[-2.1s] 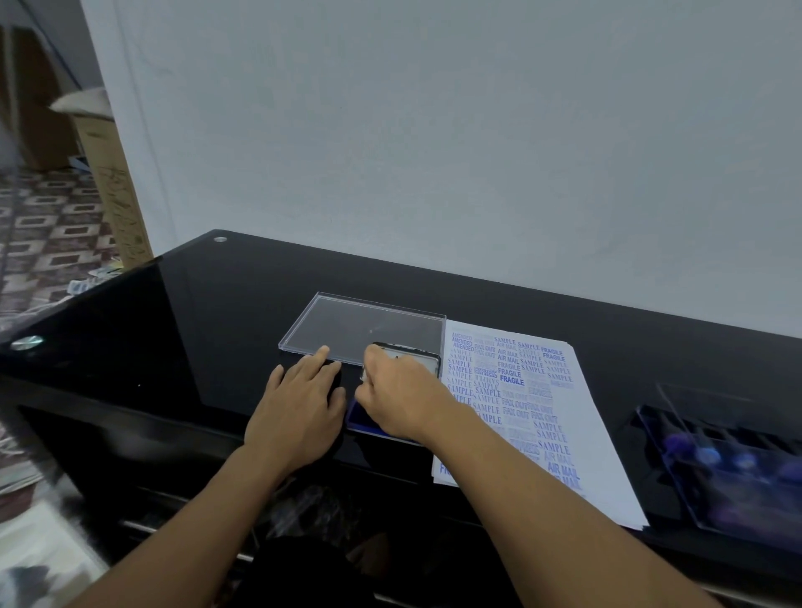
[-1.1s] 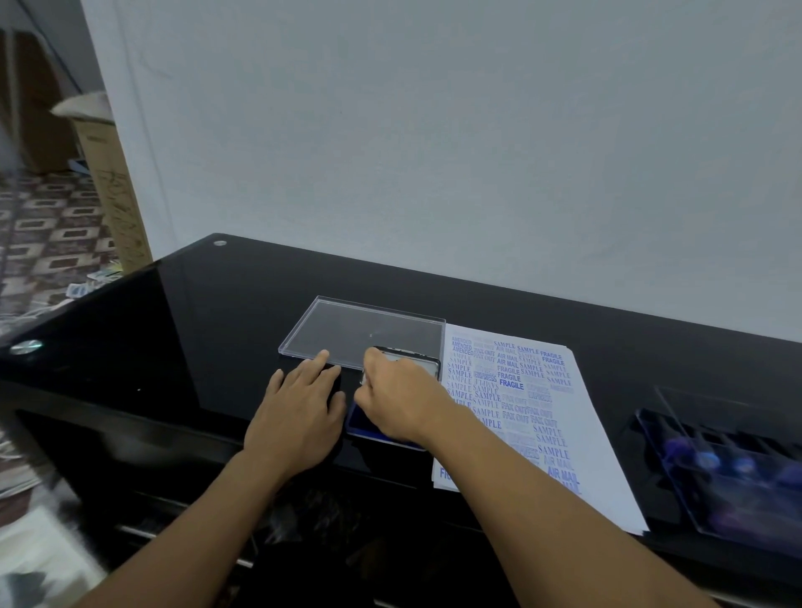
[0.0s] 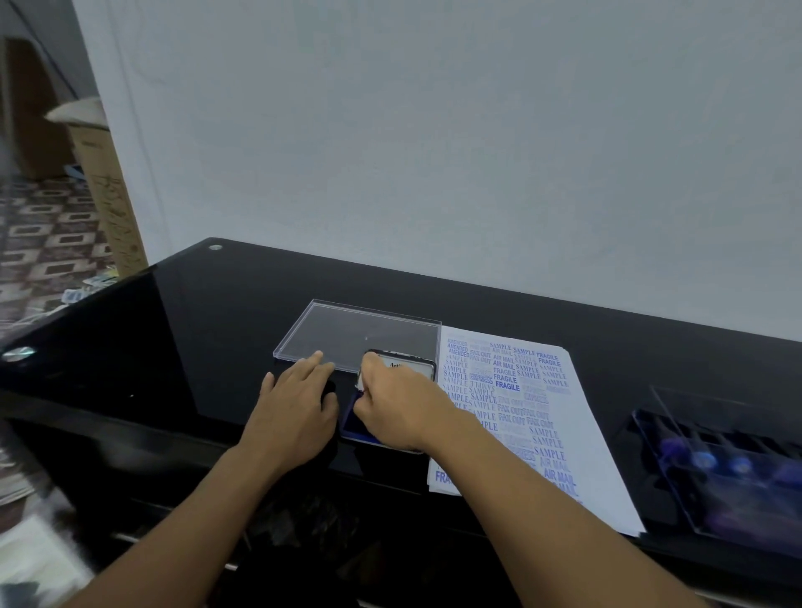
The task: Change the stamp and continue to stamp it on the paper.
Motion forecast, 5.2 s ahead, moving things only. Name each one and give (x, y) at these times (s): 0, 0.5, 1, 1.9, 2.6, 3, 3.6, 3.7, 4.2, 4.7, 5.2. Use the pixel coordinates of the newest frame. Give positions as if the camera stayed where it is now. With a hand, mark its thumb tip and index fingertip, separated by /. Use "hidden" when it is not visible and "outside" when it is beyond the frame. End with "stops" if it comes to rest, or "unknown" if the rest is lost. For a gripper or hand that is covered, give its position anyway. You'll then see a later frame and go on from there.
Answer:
black rubber stamp with blue handle: hidden (430, 381) (573, 366) (575, 381) (564, 385) stops
left hand: (332, 389)/(331, 357) (368, 358)/(368, 321) (509, 347)/(504, 318) (532, 379)/(528, 359) (530, 385)/(526, 374) (531, 385)/(526, 375) (534, 384)/(528, 369) stops
right hand: (362, 393)/(371, 388) (418, 373)/(429, 379) (567, 351)/(575, 363) (568, 367)/(575, 376) (556, 373)/(569, 381) stops

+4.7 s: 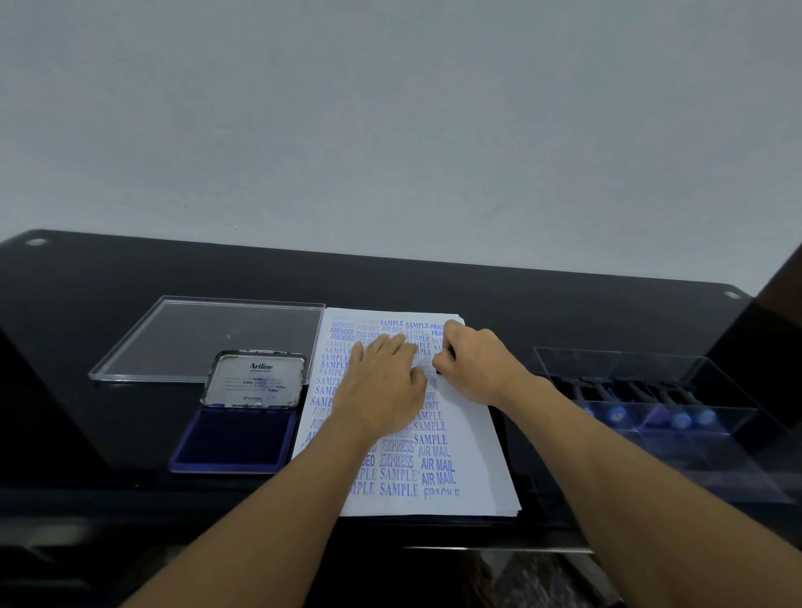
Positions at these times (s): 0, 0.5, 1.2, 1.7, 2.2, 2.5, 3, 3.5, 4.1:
black rubber stamp with blue handle: (450, 355) (449, 355) (450, 355) (461, 335) (475, 324) (479, 325) (428, 344) (304, 362) (242, 386)
left hand: (417, 363)/(414, 345) (419, 363)/(415, 340) (417, 363)/(414, 341) (410, 352)/(409, 324) (400, 336)/(400, 309) (400, 335)/(398, 308) (341, 329)/(341, 304) (211, 352)/(216, 320) (165, 407)/(171, 367)
right hand: (445, 352)/(456, 355) (445, 351)/(455, 355) (444, 352)/(456, 356) (461, 321)/(467, 333) (476, 311)/(470, 320) (480, 316)/(474, 324) (428, 325)/(430, 335) (288, 333)/(321, 362) (230, 388)/(240, 396)

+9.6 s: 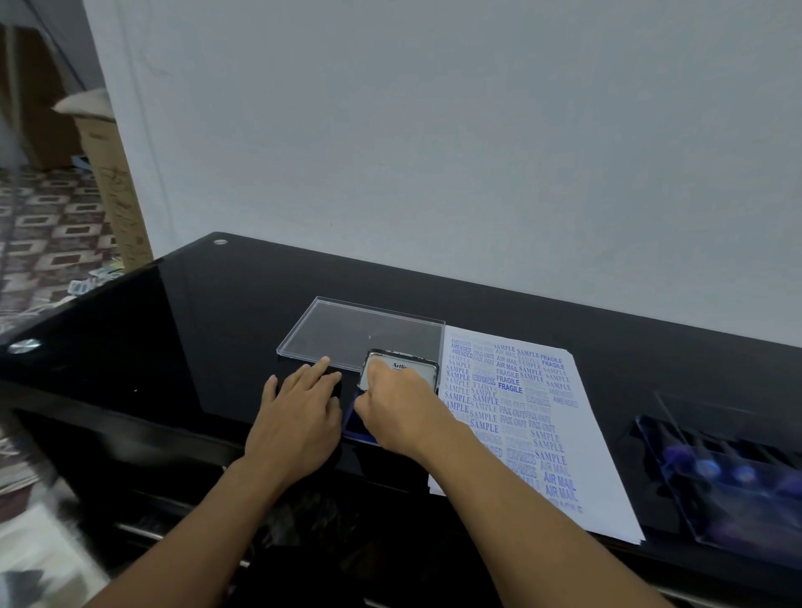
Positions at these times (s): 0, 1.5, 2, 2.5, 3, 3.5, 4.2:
black rubber stamp with blue handle: hidden (421, 377) (551, 370) (598, 385) (578, 396) (569, 399) (558, 405)
left hand: (333, 393)/(339, 368) (349, 363)/(355, 332) (468, 350)/(468, 326) (535, 373)/(532, 353) (532, 387)/(532, 365) (533, 390)/(530, 371) (533, 392)/(528, 383)
right hand: (368, 393)/(377, 391) (416, 362)/(430, 372) (548, 359)/(558, 364) (597, 373)/(604, 382) (573, 381)/(588, 392) (564, 386)/(581, 394) (560, 390)/(574, 393)

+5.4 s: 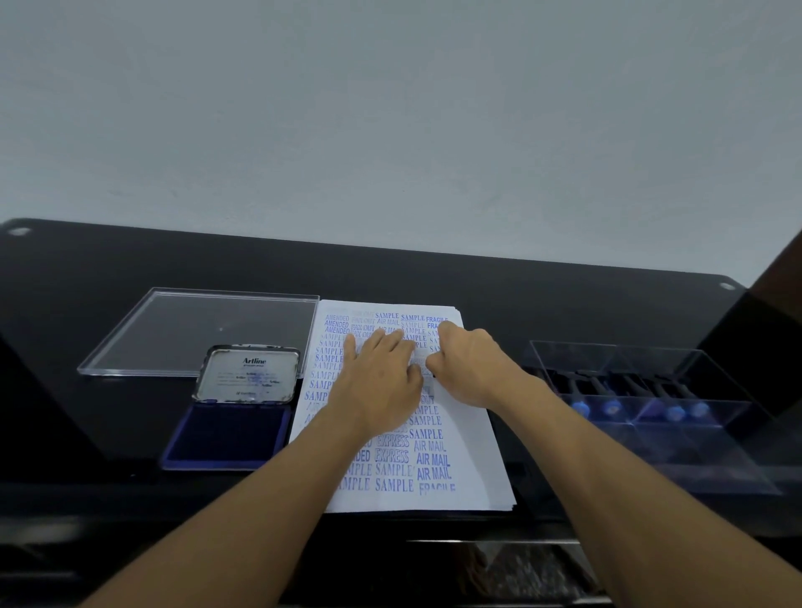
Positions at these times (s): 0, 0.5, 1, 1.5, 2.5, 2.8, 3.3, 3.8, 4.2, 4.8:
left hand: (412, 360)/(412, 340) (415, 359)/(412, 337) (414, 360)/(413, 340) (415, 359)/(413, 337) (415, 360)/(413, 337) (415, 360)/(413, 337) (414, 359)/(413, 337) (414, 360)/(413, 338) (414, 360)/(412, 339) (400, 337)/(403, 315)
right hand: (439, 356)/(448, 356) (433, 348)/(443, 350) (435, 349)/(445, 353) (436, 354)/(446, 355) (436, 349)/(446, 353) (434, 348)/(446, 353) (434, 350)/(446, 352) (435, 352)/(446, 355) (436, 350)/(448, 354) (484, 299)/(495, 315)

